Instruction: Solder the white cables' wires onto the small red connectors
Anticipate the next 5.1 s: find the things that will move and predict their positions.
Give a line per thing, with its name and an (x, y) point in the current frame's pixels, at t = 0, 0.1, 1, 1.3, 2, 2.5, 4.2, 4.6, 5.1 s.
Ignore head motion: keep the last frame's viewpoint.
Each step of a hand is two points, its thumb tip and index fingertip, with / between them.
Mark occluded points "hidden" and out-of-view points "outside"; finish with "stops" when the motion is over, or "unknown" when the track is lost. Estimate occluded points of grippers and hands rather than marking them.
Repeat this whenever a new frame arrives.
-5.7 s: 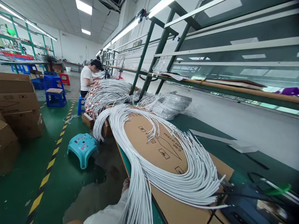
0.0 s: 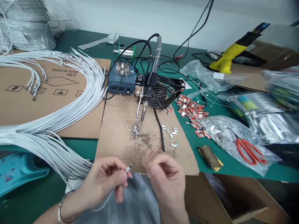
white cable: (108, 198) (109, 196) (128, 180) (126, 167) (128, 166) (128, 166) (110, 149) (93, 166) (111, 152)
small red connector: hidden hidden hidden hidden hidden hidden hidden (174, 108) (147, 131)
left hand: (131, 173)/(128, 180) (130, 170)/(129, 180) (127, 180)/(131, 182) (127, 171)/(130, 170) (128, 169)/(131, 168) (132, 167)/(131, 172) (110, 150)/(111, 153) (122, 140)/(121, 142) (137, 126)/(137, 129)
right hand: (153, 157)/(154, 168) (140, 163)/(140, 164) (134, 173)/(141, 183) (137, 161)/(137, 161) (129, 163)/(133, 169) (133, 164)/(134, 170) (171, 108)/(172, 108) (174, 109)/(173, 107) (147, 131)/(148, 131)

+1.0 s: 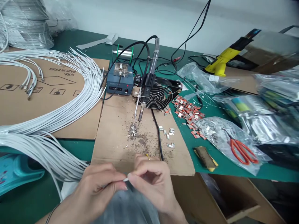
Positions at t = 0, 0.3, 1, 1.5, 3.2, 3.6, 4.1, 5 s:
white cable: (124, 180) (123, 167) (125, 166) (125, 167) (107, 150) (89, 167) (108, 153) (108, 153)
small red connector: hidden hidden hidden hidden hidden (171, 108) (144, 131) (141, 125)
left hand: (124, 181)/(128, 182) (124, 171)/(127, 171) (125, 170)/(128, 169) (129, 167)/(128, 172) (107, 151)/(108, 153) (120, 140)/(119, 143) (135, 127)/(134, 129) (135, 126)/(137, 129)
right hand: (131, 174)/(138, 184) (134, 162)/(134, 162) (126, 164)/(130, 170) (130, 165)/(131, 171) (169, 109)/(169, 109) (171, 110)/(170, 108) (144, 131)/(145, 131) (140, 125)/(139, 125)

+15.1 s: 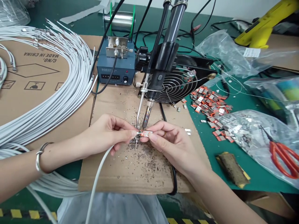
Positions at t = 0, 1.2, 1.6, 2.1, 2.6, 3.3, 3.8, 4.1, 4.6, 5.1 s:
white cable: (99, 170) outside outside outside (87, 203) (97, 174) stops
small red connector: (147, 134) (141, 178) (148, 181) (150, 178) (144, 153) (145, 133) stops
left hand: (137, 134)/(138, 138) outside/(135, 183) (136, 193)/(135, 187) (129, 177)/(135, 174) (135, 154)/(132, 158) (139, 136)/(135, 139) stops
right hand: (147, 135)/(147, 134) (109, 166)/(116, 160) (146, 181)/(145, 174) (151, 179)/(151, 176) (143, 155)/(142, 150) (146, 133)/(143, 132) stops

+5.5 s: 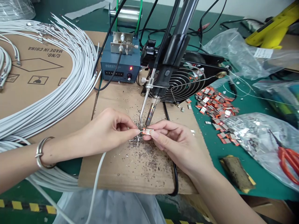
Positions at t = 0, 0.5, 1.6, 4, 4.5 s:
white cable: (98, 172) (97, 175) outside hidden hidden
small red connector: (148, 131) (147, 133) outside hidden hidden
left hand: (140, 132)/(139, 136) (139, 133)/(136, 138) outside (31, 109)/(34, 106) unknown

